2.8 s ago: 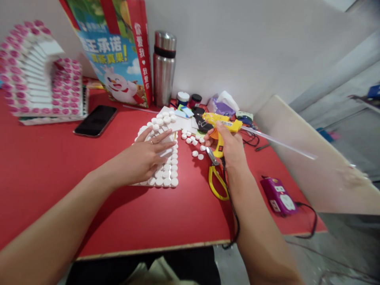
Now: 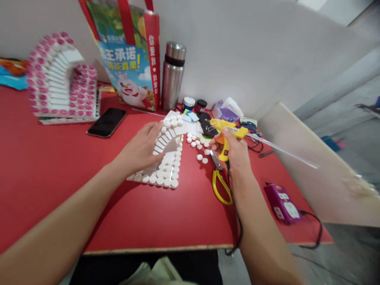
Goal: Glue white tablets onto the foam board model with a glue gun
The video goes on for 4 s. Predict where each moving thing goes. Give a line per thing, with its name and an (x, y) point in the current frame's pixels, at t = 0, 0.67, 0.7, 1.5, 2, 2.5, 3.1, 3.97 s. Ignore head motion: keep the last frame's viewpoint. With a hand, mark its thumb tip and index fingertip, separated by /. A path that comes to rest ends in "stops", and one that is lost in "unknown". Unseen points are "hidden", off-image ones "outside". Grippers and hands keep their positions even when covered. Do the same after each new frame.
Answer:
yellow glue gun: (228, 131) (236, 129) (237, 128) (228, 128) (227, 128) (226, 130) (219, 137) (214, 138)
white round tablet: hidden hidden hidden (186, 144) (181, 143) (181, 139) stops
left hand: (166, 151)/(166, 124) (196, 157)/(199, 160) (196, 157)/(199, 161) (184, 149)/(189, 139) (183, 146)/(187, 138) (181, 141)/(181, 136) (176, 138)/(180, 136) (176, 138)/(177, 137)
right hand: (224, 124)/(217, 137) (233, 123)/(223, 134) (233, 123)/(223, 134) (225, 126)/(215, 137) (224, 128)/(213, 139) (222, 132)/(214, 142) (213, 141)/(212, 157) (207, 142)/(212, 161)

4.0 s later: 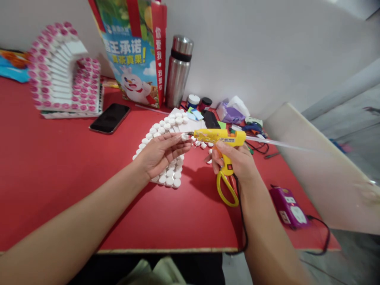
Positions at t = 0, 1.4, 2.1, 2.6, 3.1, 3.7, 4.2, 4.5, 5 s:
yellow glue gun: (223, 138) (224, 139) (224, 139) (223, 139) (222, 140) (236, 132) stops
left hand: (181, 137)/(182, 136) (180, 136)/(183, 133) (180, 137)/(183, 135) (180, 137)/(183, 134) (180, 136)/(182, 135) (181, 148)/(185, 143) (172, 153)/(173, 158) (170, 153)/(170, 158) (171, 152)/(168, 158)
right hand: (215, 142)/(219, 162) (217, 144)/(210, 148) (216, 145)/(219, 161) (216, 145)/(221, 163) (214, 145)/(220, 163) (230, 133)/(228, 152) stops

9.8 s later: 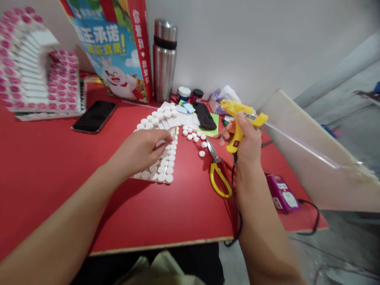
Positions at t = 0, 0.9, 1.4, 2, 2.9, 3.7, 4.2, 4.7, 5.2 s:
yellow glue gun: (242, 116) (249, 117) (245, 116) (216, 129) (211, 131) (215, 131) (212, 133) stops
white round tablet: hidden hidden (202, 144) (176, 138) (172, 135) stops
left hand: (167, 145)/(170, 144) (201, 144)/(204, 144) (203, 148)/(208, 140) (174, 140)/(177, 136) (170, 136)/(172, 133) stops
right hand: (238, 111)/(230, 129) (244, 109)/(235, 125) (241, 109)/(229, 126) (206, 135)/(207, 150) (203, 138)/(211, 157) (205, 136)/(205, 147) (201, 139)/(204, 153) stops

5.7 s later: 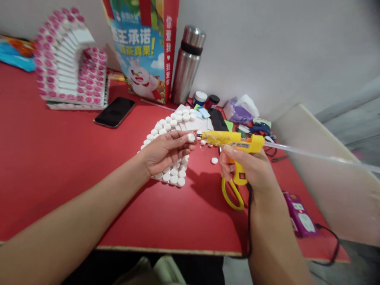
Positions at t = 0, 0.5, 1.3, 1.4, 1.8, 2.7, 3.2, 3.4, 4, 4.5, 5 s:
yellow glue gun: (235, 142) (235, 142) (235, 142) (236, 142) (241, 135) (250, 133) stops
left hand: (189, 139)/(191, 135) (188, 139)/(191, 134) (187, 139)/(189, 133) (187, 140)/(189, 134) (191, 138)/(190, 133) (174, 149)/(179, 146) (171, 148)/(181, 144) (172, 148)/(181, 146) (172, 147)/(174, 150) (173, 147)/(170, 153) (173, 147)/(170, 155)
right hand: (224, 146)/(227, 161) (222, 147)/(225, 161) (223, 147)/(227, 160) (223, 147)/(228, 161) (232, 134)/(228, 151) (240, 129)/(234, 143) stops

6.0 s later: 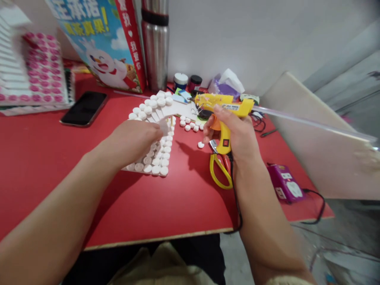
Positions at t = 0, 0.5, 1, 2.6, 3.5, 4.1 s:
yellow glue gun: (225, 106) (228, 105) (226, 105) (229, 104) (223, 129) (221, 129)
left hand: (150, 136)/(151, 145) (147, 135)/(155, 138) (150, 138)/(155, 143) unknown
right hand: (212, 105)/(212, 124) (216, 104)/(213, 122) (214, 104)/(211, 123) (218, 104)/(214, 114) (218, 128)/(211, 141) (216, 127)/(209, 141)

